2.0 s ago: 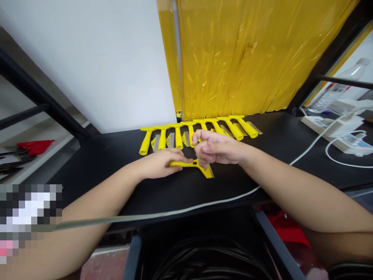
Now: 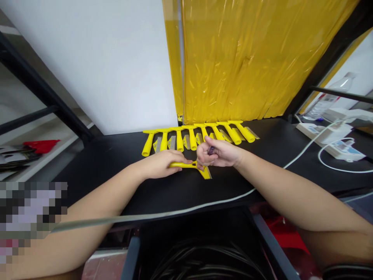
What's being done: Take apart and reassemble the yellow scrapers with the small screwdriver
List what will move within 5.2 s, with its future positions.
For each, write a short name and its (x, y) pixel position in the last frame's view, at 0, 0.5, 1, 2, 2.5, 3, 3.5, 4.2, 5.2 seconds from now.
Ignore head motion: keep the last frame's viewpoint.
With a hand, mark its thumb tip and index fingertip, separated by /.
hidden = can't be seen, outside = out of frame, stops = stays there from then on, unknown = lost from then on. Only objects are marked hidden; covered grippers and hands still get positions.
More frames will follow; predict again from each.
yellow scraper handle: (190, 166) (183, 166) (183, 166) (187, 164) (185, 162) (186, 163) (185, 162) (184, 156) (184, 159)
yellow clamp plate with blade: (209, 173) (209, 173) (209, 173) (209, 173) (209, 173) (209, 170) (201, 166) stops
small screwdriver: (210, 152) (206, 155) (202, 156) (206, 150) (216, 137) (220, 155) (218, 155) (211, 148) (208, 145)
right hand: (204, 137)/(205, 159) (200, 142)/(208, 159) (201, 145)/(201, 150) (200, 134)/(205, 149) (204, 140)/(208, 142) (202, 160)/(199, 150) (203, 160)/(200, 151) (203, 157)/(203, 151) (196, 154)/(197, 148)

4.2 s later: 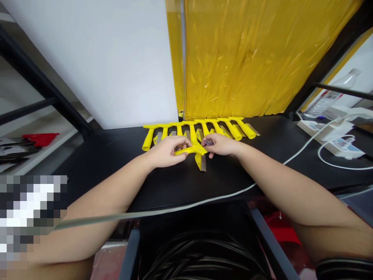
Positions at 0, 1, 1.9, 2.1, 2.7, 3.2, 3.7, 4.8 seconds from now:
yellow scraper handle: (184, 151) (183, 153) (180, 146) (180, 147) (180, 146) (180, 146) (166, 145) (216, 123)
small screwdriver: (211, 144) (208, 140) (207, 146) (207, 146) (207, 139) (206, 145) (205, 150) hidden
left hand: (186, 154)/(190, 149) (188, 157)/(196, 151) (179, 151)/(185, 144) (179, 151)/(186, 145) (183, 149)/(189, 144) (184, 149)/(189, 143) (173, 139)/(174, 130) (195, 150)/(194, 142)
right hand: (203, 152)/(203, 147) (196, 149)/(197, 143) (200, 153)/(200, 153) (199, 153)/(200, 153) (197, 152)/(198, 141) (196, 145)/(197, 144) (198, 159)/(197, 158) (211, 126)/(210, 121)

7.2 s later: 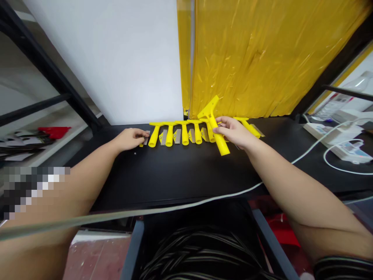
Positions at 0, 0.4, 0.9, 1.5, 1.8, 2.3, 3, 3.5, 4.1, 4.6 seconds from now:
yellow scraper handle: (216, 128) (216, 127) (216, 128) (216, 128) (216, 128) (216, 129) (214, 130) (214, 130) (214, 130) (210, 136)
left hand: (144, 141)/(150, 138) (142, 137)/(146, 133) (134, 155)/(134, 152) (141, 152)/(137, 153) (142, 150)/(136, 151) (148, 137)/(146, 138) (144, 136)/(144, 136) (143, 141)/(142, 135) (146, 144)/(145, 137) (160, 136)/(161, 135)
right hand: (212, 131)/(212, 126) (211, 133)/(213, 125) (211, 134)/(212, 126) (211, 132)/(212, 126) (211, 132)/(212, 126) (212, 132)/(212, 126) (211, 134)/(212, 127) (212, 133)/(212, 127) (211, 134)/(211, 128) (206, 136)/(208, 131)

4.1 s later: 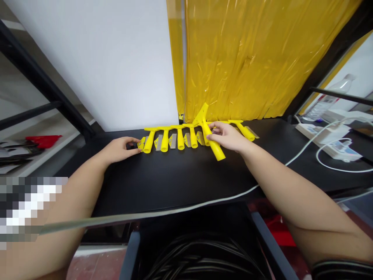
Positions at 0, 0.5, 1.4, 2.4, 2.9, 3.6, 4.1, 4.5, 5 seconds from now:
yellow scraper handle: (209, 134) (205, 140) (116, 131) (133, 140) stops
small screwdriver: hidden (222, 148) (228, 140) (250, 131) (259, 127) (259, 125) (259, 125) (258, 122) hidden
left hand: (142, 151)/(140, 143) (154, 142)/(156, 141) (120, 137)/(115, 137) (137, 145)/(132, 144) (138, 143)/(132, 142) (140, 138)/(131, 140) unknown
right hand: (206, 138)/(207, 132) (201, 141)/(204, 136) (209, 129)/(211, 124) unknown

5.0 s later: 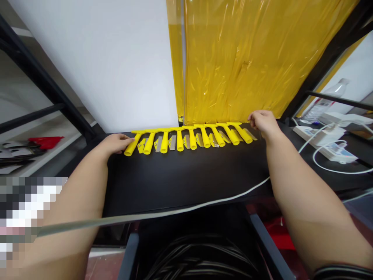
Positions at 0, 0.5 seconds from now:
left hand: (137, 141)/(131, 142) (128, 135)/(124, 136)
right hand: (251, 118)/(249, 119) (239, 132)/(245, 131)

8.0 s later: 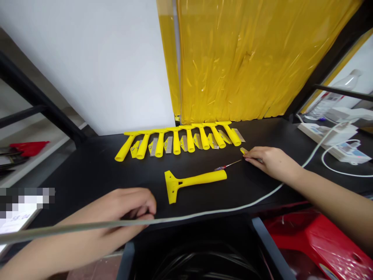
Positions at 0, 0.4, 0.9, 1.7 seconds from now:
small screwdriver: (226, 166) (220, 167) (203, 172) hidden
yellow scraper handle: (194, 181) (194, 181) (197, 191) (197, 196)
yellow clamp plate with blade: (245, 152) (237, 156) (215, 160) (179, 165)
left hand: (147, 219)/(146, 224) (188, 189)/(195, 174) (187, 196)/(198, 189) (187, 201)/(196, 196)
right hand: (247, 158)/(243, 159) (242, 163)/(236, 165) (224, 167)/(218, 169) (187, 171)/(183, 175)

